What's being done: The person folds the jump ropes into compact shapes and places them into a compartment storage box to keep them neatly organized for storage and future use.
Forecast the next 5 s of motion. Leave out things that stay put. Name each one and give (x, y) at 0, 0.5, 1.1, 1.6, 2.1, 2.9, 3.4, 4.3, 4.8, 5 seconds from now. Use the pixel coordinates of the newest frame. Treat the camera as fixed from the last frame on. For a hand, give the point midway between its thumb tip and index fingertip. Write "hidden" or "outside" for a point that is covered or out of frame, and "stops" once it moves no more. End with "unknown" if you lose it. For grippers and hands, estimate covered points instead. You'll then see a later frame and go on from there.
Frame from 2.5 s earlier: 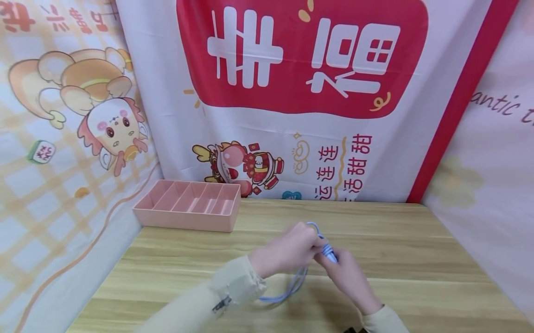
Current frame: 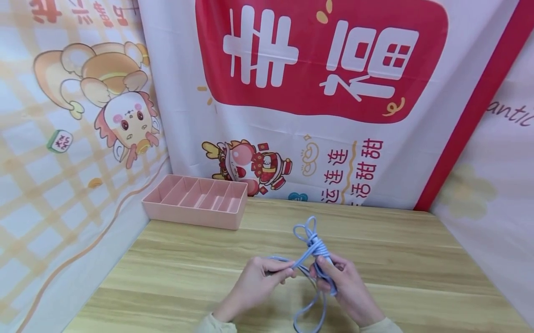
light blue jump rope: (318, 250) (316, 256) (311, 276) (305, 270) (322, 265) (328, 244) (325, 249) (312, 264) (310, 273) (309, 275)
left hand: (292, 267) (287, 269) (296, 259) (304, 257) (313, 255) (299, 252) (301, 267) (297, 271) (288, 270) (288, 267)
right hand: (310, 262) (312, 268) (313, 288) (301, 279) (307, 262) (322, 244) (320, 253) (311, 271) (308, 279) (304, 280)

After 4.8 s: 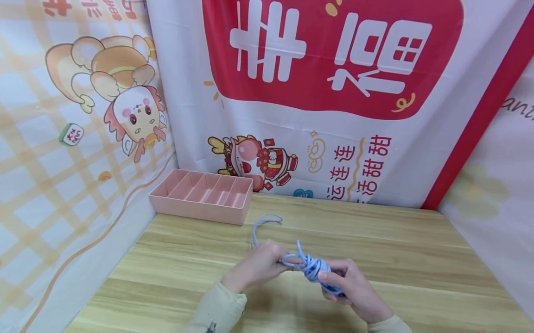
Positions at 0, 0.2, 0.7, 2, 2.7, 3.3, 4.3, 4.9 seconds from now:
light blue jump rope: (315, 269) (314, 271) (312, 273) (313, 269) (320, 259) (328, 254) (334, 251) (335, 246)
left hand: (294, 266) (293, 263) (298, 256) (309, 253) (318, 245) (323, 246) (326, 248) (322, 250)
right hand: (314, 276) (309, 276) (304, 275) (303, 269) (311, 254) (317, 247) (324, 245) (328, 244)

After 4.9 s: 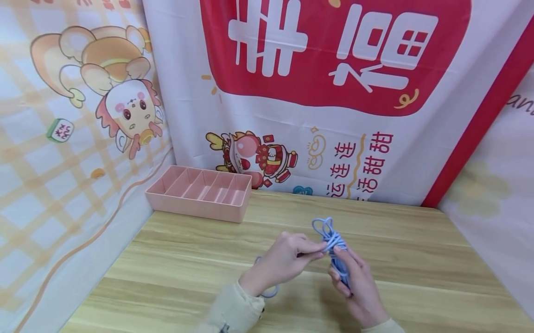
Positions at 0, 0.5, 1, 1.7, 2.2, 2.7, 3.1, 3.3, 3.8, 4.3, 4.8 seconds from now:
light blue jump rope: (335, 246) (333, 247) (330, 251) (319, 277) (310, 277) (324, 272) (331, 270) (338, 261) (342, 244) (337, 245) (332, 251)
left hand: (322, 250) (308, 255) (301, 259) (296, 267) (302, 258) (318, 258) (322, 254) (328, 245) (318, 247) (314, 254) (306, 263)
right hand: (328, 243) (329, 251) (327, 256) (315, 275) (304, 282) (309, 263) (316, 256) (326, 245) (335, 240) (334, 247) (329, 253)

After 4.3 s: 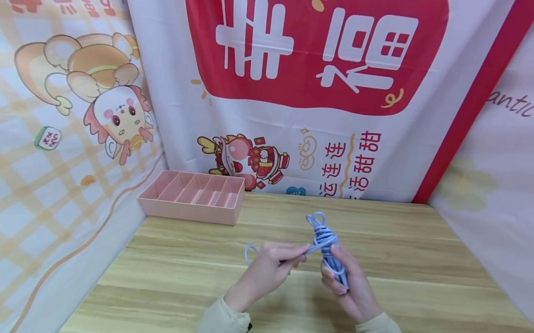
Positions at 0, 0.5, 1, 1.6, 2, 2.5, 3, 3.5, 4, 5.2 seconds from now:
light blue jump rope: (326, 243) (321, 249) (320, 255) (311, 264) (297, 273) (300, 266) (308, 260) (321, 250) (317, 247) (306, 250)
left hand: (304, 253) (296, 261) (295, 263) (283, 262) (278, 257) (294, 249) (307, 250) (315, 247) (306, 246) (280, 233)
right hand: (324, 245) (318, 251) (318, 256) (309, 257) (289, 268) (292, 262) (300, 251) (314, 243) (314, 243) (306, 245)

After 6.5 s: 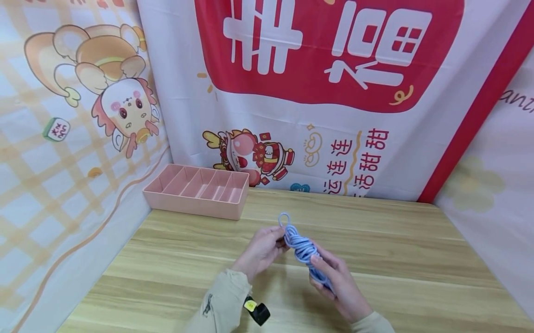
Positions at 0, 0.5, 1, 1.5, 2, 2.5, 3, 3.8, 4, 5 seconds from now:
light blue jump rope: (306, 251) (309, 251) (312, 249) (309, 251) (308, 251) (307, 253) (306, 260) (304, 262) (305, 262) (312, 261)
left hand: (285, 229) (283, 226) (287, 230) (286, 241) (286, 239) (287, 242) (287, 246) (288, 245) (285, 250) (310, 239)

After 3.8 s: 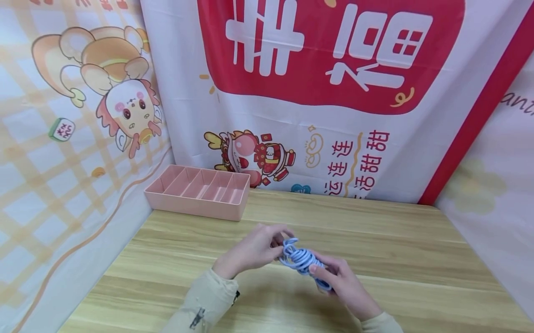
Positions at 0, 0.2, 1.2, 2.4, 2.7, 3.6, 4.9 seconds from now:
light blue jump rope: (305, 262) (305, 261) (312, 261) (336, 247) (339, 245) (327, 239) (323, 240)
left hand: (289, 245) (285, 250) (311, 239) (319, 253) (320, 256) (282, 236) (285, 254)
right hand: (304, 257) (304, 256) (305, 256) (331, 242) (336, 241) (321, 245) (317, 249)

